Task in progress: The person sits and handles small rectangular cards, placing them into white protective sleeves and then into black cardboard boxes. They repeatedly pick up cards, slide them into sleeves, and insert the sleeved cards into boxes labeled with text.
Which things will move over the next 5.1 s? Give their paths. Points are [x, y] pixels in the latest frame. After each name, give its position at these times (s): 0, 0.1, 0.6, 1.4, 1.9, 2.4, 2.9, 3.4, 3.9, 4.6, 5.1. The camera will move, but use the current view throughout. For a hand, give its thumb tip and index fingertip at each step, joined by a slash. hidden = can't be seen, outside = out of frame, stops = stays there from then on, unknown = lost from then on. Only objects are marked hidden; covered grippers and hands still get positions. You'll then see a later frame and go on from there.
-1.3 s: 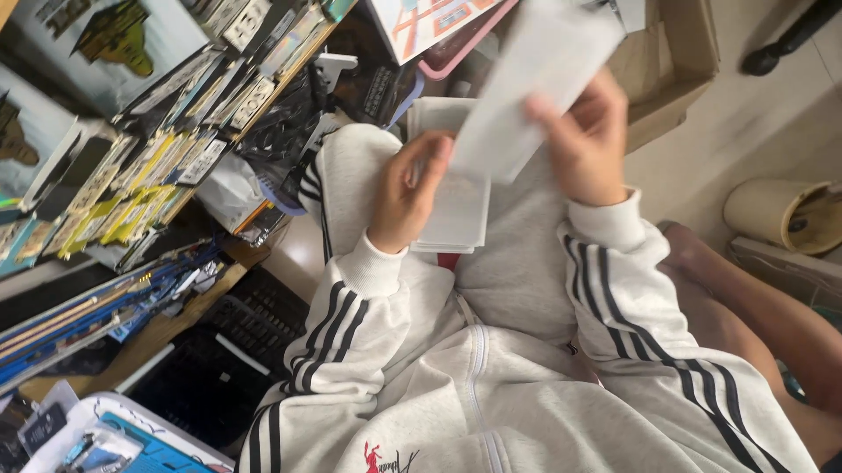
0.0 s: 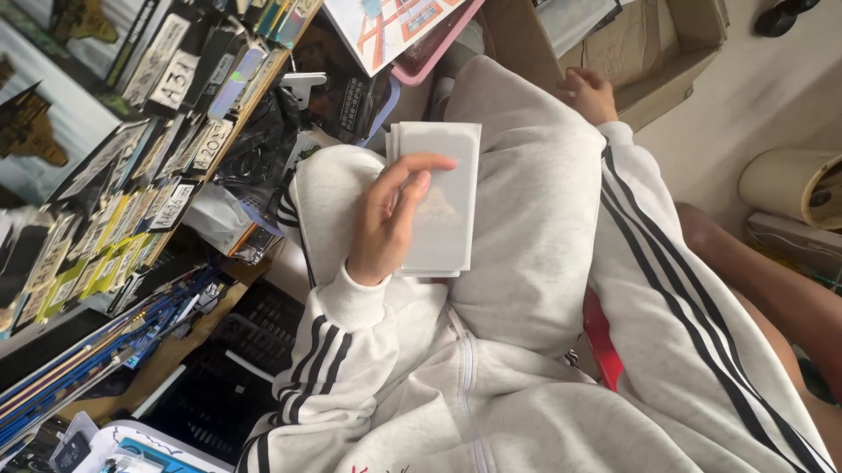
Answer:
stack of white sleeves: [433, 197] [430, 203] [419, 217] [425, 222] [423, 222] [417, 229] [412, 212] [405, 215] [394, 214] [404, 212] [406, 217]
black and gold screen protector: hidden hidden hidden hidden [446, 165] [480, 116] [545, 90] [445, 129] [427, 119] [441, 124] [452, 142]
left hand: [421, 173]/[451, 169] [420, 179]/[448, 168] [412, 203]/[415, 164] [424, 227]/[420, 232] [427, 229]/[432, 224] [422, 227]/[416, 237] [408, 204]/[423, 203] [417, 210]/[411, 225] [403, 196]/[407, 219] [411, 204]/[420, 196] [421, 214]/[418, 219]
right hand: [572, 71]/[571, 68] [586, 61]/[581, 58] [452, 136]/[452, 128] [475, 132]/[487, 166] [455, 159]/[463, 160] [503, 112]/[519, 132] [587, 81]/[569, 40] [484, 124]/[525, 42] [444, 192]/[410, 165] [434, 199]/[403, 169] [476, 140]/[475, 63]

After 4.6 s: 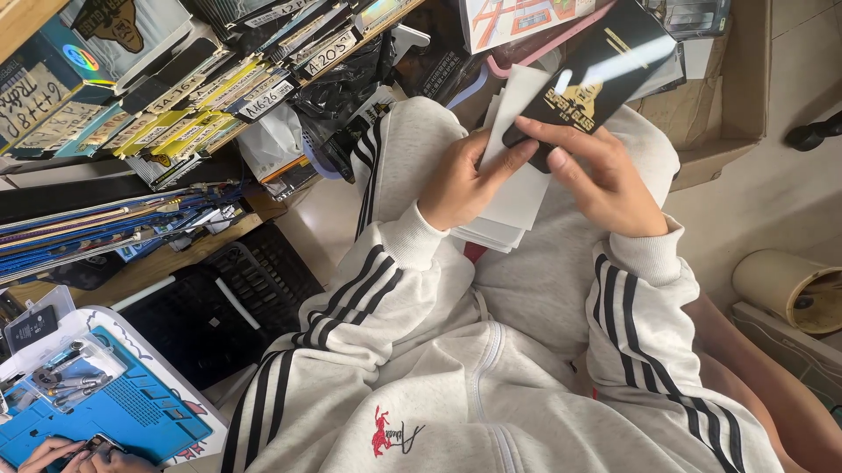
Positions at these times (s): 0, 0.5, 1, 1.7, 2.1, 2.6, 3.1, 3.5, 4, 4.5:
black and gold screen protector: [588, 85] [594, 103] [594, 96] [584, 76] [594, 101] [594, 87] [595, 86] [594, 91] [595, 102] [598, 94]
left hand: [530, 151]/[529, 152] [537, 162]/[519, 173] [535, 160]/[527, 166] [522, 137]/[497, 166] [536, 159]/[513, 176] [525, 143]/[510, 169] [527, 141]/[503, 169] [527, 145]/[496, 170] [531, 154]/[515, 169] [539, 140]/[515, 169]
right hand: [555, 152]/[525, 121] [624, 103]/[644, 38] [625, 107]/[613, 67] [592, 131]/[543, 127] [646, 92]/[693, 24] [580, 138]/[532, 128] [635, 112]/[571, 134] [625, 108]/[637, 47] [631, 105]/[621, 61] [567, 144]/[523, 123]

